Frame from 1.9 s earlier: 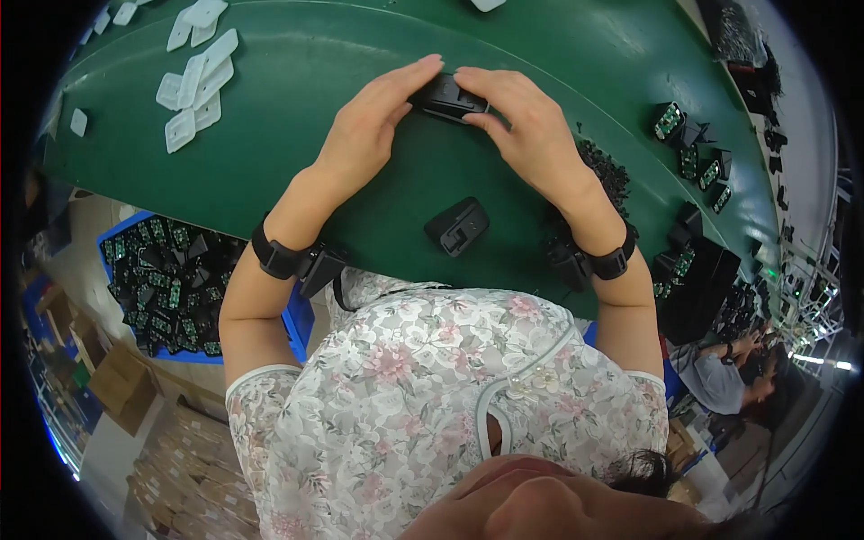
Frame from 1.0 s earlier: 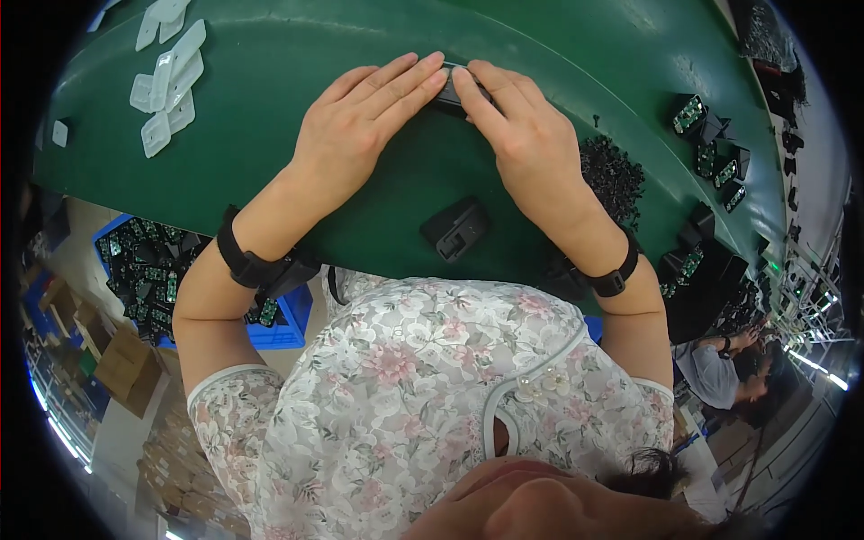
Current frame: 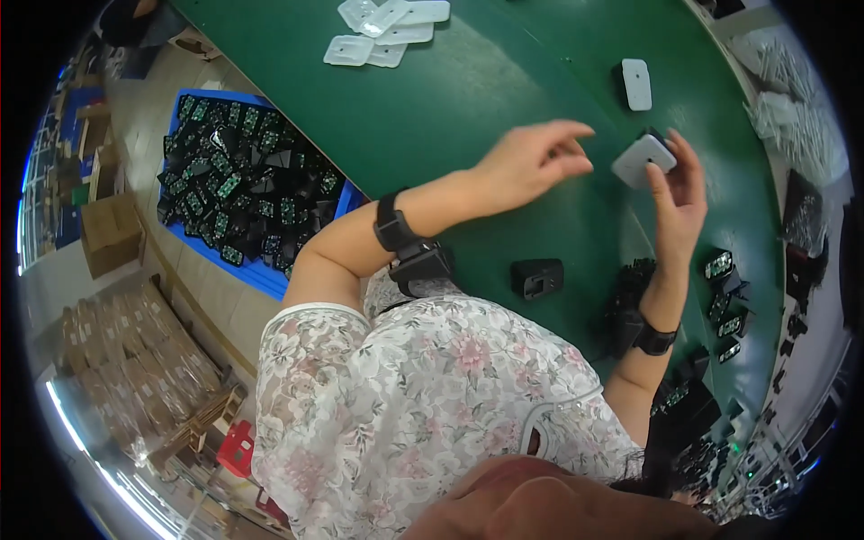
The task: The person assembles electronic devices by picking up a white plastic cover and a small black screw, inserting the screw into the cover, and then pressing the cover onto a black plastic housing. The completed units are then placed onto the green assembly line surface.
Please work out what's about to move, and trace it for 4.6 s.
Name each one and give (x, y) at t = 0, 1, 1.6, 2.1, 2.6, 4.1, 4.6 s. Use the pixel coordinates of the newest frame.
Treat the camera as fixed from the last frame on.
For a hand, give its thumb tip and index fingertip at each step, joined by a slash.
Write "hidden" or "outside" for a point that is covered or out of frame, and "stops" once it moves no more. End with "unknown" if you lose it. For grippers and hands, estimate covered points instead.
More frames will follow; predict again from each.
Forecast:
black plastic housing: (652, 140) (673, 142) stops
white plastic cover: (641, 162) (702, 169) stops
white plastic cover: (386, 16) (365, 11) (598, 198) (615, 220) (607, 206) (609, 213) (578, 169)
small black screw: hidden hidden hidden (607, 216) (595, 196) (591, 209) (559, 151)
left hand: (579, 154)/(579, 131) (366, 8)/outside (571, 178)/(587, 181) (595, 209)/(617, 205) (586, 194)/(595, 192) (588, 207)/(587, 208) (560, 129)/(562, 128)
right hand: (657, 165)/(674, 135) (695, 247)/(698, 240) (656, 276)/(663, 273) (616, 218)/(620, 208) (606, 202)/(608, 198) (594, 218)/(609, 213) (684, 208)/(705, 207)

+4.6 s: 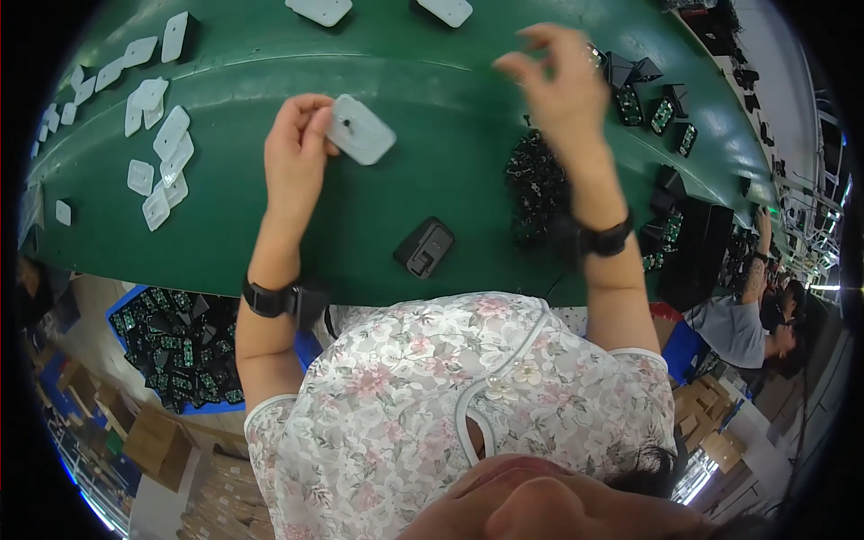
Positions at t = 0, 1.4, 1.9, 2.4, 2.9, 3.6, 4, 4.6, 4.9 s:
white plastic cover: (359, 130) hidden (375, 107) (452, 74) (531, 39) outside (477, 14) stops
black plastic housing: (594, 57) (339, 150) (340, 97) (437, 46) (513, 19) outside (464, 25) stops
white plastic cover: (171, 132) (171, 132) (171, 132) (171, 132) (171, 132) (171, 132) (171, 132) (171, 132) (238, 131)
black device with white cover: (177, 36) hidden hidden hidden (157, 51) (144, 35) (172, 49) stops
left hand: (329, 108)/(333, 103) (332, 158)/(356, 118) (357, 128)/(348, 105) (193, 35)/(170, 23) (156, 23)/(148, 22) (131, 21)/(122, 50) (104, 38)/(99, 56) (195, 131)/(185, 113) (226, 142)/(223, 123)
right hand: (507, 59)/(529, 37) (399, 140)/(368, 117) (381, 104)/(371, 59) (471, 61)/(484, 22) (531, 31)/(530, 5) outside (595, 41)/(587, 16) (574, 116)/(570, 101) (542, 132)/(543, 118)

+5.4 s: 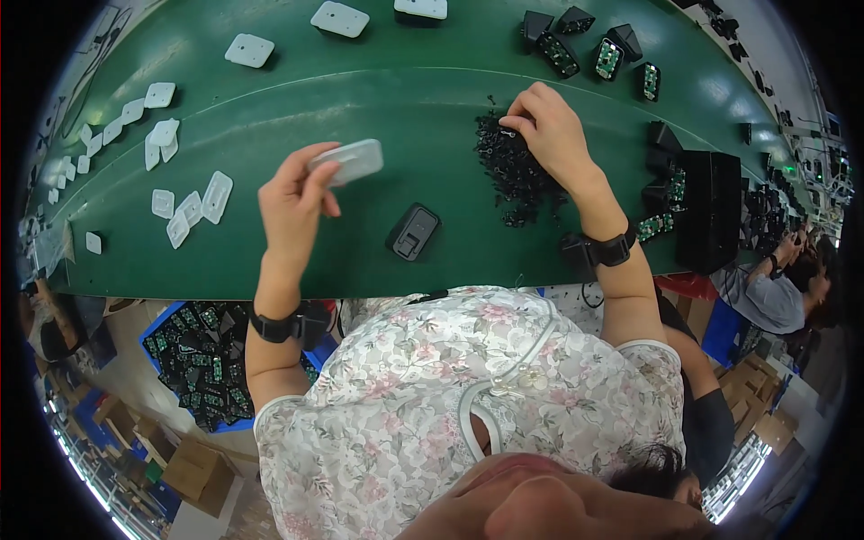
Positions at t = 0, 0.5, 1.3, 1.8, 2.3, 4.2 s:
white plastic cover: (347, 162) (425, 140) (414, 157) (401, 126) (399, 135) hidden
black plastic housing: (536, 26) (536, 26) (536, 26) (536, 26) (536, 26) (323, 160)
small black screw: (508, 131) (471, 131) (387, 138) (375, 139) (376, 148) hidden
left hand: (328, 161)/(333, 143) (404, 143)/(410, 130) (379, 152)/(385, 140) (370, 149)/(374, 137) (367, 152)/(373, 148) (311, 179)/(326, 137)
right hand: (510, 115)/(518, 109) (433, 109)/(427, 104) (401, 134)/(397, 127) (391, 140)/(397, 136) (388, 141)/(399, 110) (364, 153)/(336, 129)

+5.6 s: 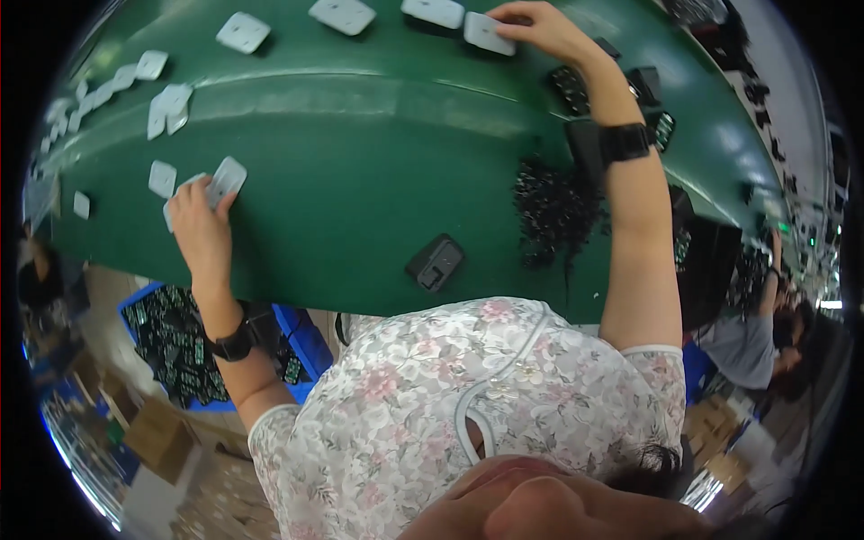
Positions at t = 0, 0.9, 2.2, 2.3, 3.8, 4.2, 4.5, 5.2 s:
white plastic cover: (489, 34) (438, 31) stops
black plastic housing: (483, 51) (435, 48) stops
white plastic cover: (225, 181) (403, 174) (424, 163) (424, 164) (411, 156) (360, 148) (362, 144) (379, 147)
black plastic housing: (568, 89) (568, 89) (568, 89) (568, 89) (568, 89) (520, 73) (482, 116) (394, 135)
small black screw: hidden hidden (427, 161) (427, 161) (402, 157) (355, 141) (359, 140) hidden
left hand: (226, 193)/(206, 176) (388, 178)/(401, 151) (414, 164)/(423, 154) (413, 165)/(423, 155) (378, 152)/(379, 131) (353, 126)/(344, 109) (371, 163)/(353, 122) (348, 161)/(350, 119)
right hand: (498, 29)/(492, 18) (560, 162)/(567, 157) (437, 166)/(441, 163) (437, 166)/(441, 162) (436, 152)/(445, 129) (507, 77)/(513, 56) (490, 139)/(480, 104) (433, 144)/(421, 119)

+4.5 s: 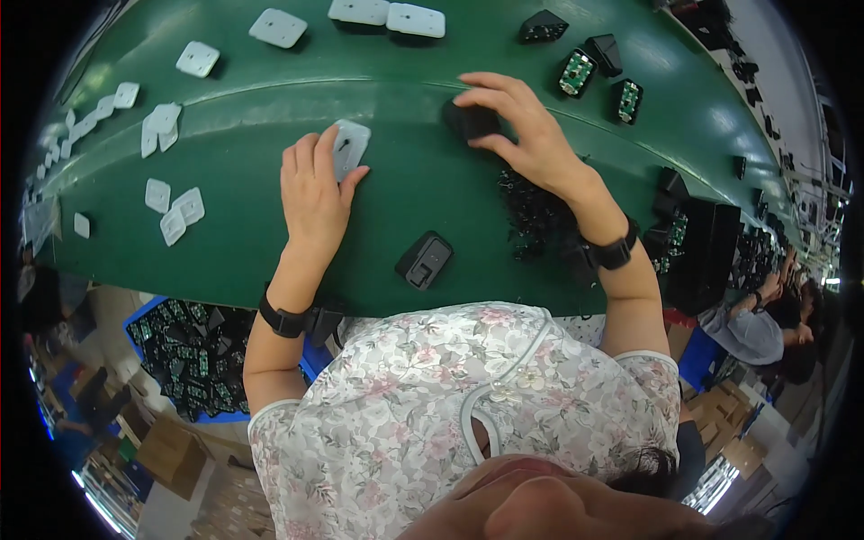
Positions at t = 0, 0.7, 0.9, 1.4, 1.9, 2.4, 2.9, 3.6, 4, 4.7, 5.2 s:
white plastic cover: (347, 148) (365, 151) (352, 168) (377, 147) (405, 125) (476, 67) (429, 37) stops
black plastic housing: (473, 120) (391, 135) (364, 154) (372, 153) (380, 117) (456, 64) (423, 55) stops
white plastic cover: (173, 225) (173, 225) (173, 225) (173, 225) (173, 225) (177, 217) (180, 220) (240, 167) (378, 160) (431, 177) (419, 154)
small black screw: hidden hidden hidden hidden hidden hidden hidden hidden hidden (431, 174) (418, 161)
left hand: (359, 165)/(336, 125) (334, 167)/(332, 124) (329, 170)/(349, 134) (364, 183)/(355, 143) (388, 155)/(387, 134) (168, 210)/(147, 219) (172, 212)/(165, 225) (239, 185)/(218, 161) (355, 164)/(360, 139) (418, 177)/(432, 162) (403, 168)/(411, 158)
right hand: (483, 136)/(470, 100) (422, 144)/(408, 120) (395, 156)/(373, 139) (406, 153)/(372, 143) (403, 132)/(407, 85) (477, 62)/(473, 38) (504, 38)/(502, 14) (592, 165)/(594, 154) (573, 167)/(580, 161) (441, 176)/(445, 173) (433, 170)/(438, 165)

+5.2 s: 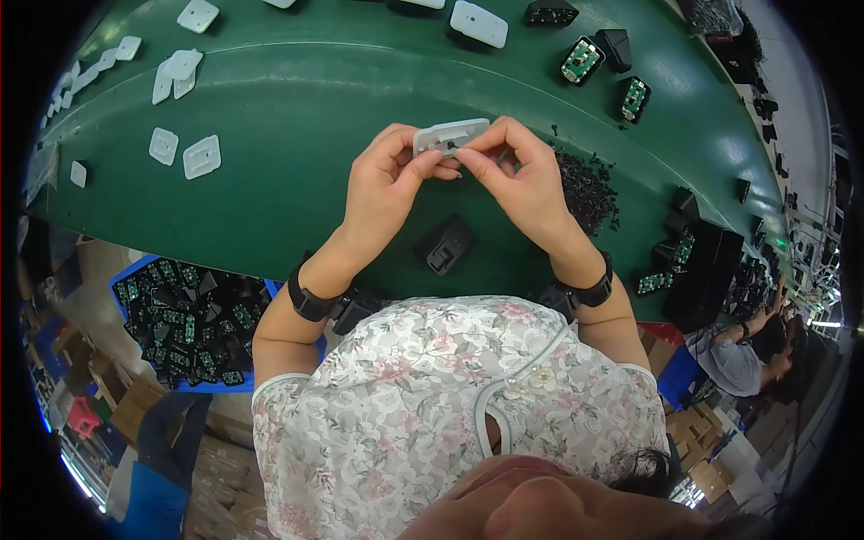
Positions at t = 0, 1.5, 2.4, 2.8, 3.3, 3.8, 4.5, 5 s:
white plastic cover: (451, 136) (359, 126) (359, 136) (380, 132) (415, 127) outside outside outside
black plastic housing: (551, 12) (541, 9) (377, 143) (370, 146) (400, 109) outside outside outside
white plastic cover: (201, 157) (201, 157) (201, 157) (201, 157) (201, 157) (201, 157) (203, 166) (285, 162)
small black screw: (450, 144) (355, 118) hidden hidden hidden hidden hidden hidden
left hand: (433, 150)/(441, 140) (346, 95)/(344, 86) (344, 152)/(352, 105) (344, 163)/(368, 122) (386, 138)/(375, 104) (256, 128)/(243, 111) (195, 202)/(180, 179) (276, 156)/(268, 133)
right hand: (465, 156)/(470, 152) (551, 11)/outside (424, 139)/(398, 110) (417, 142)/(384, 122) (408, 131)/(401, 70) outside outside (607, 150)/(610, 141)

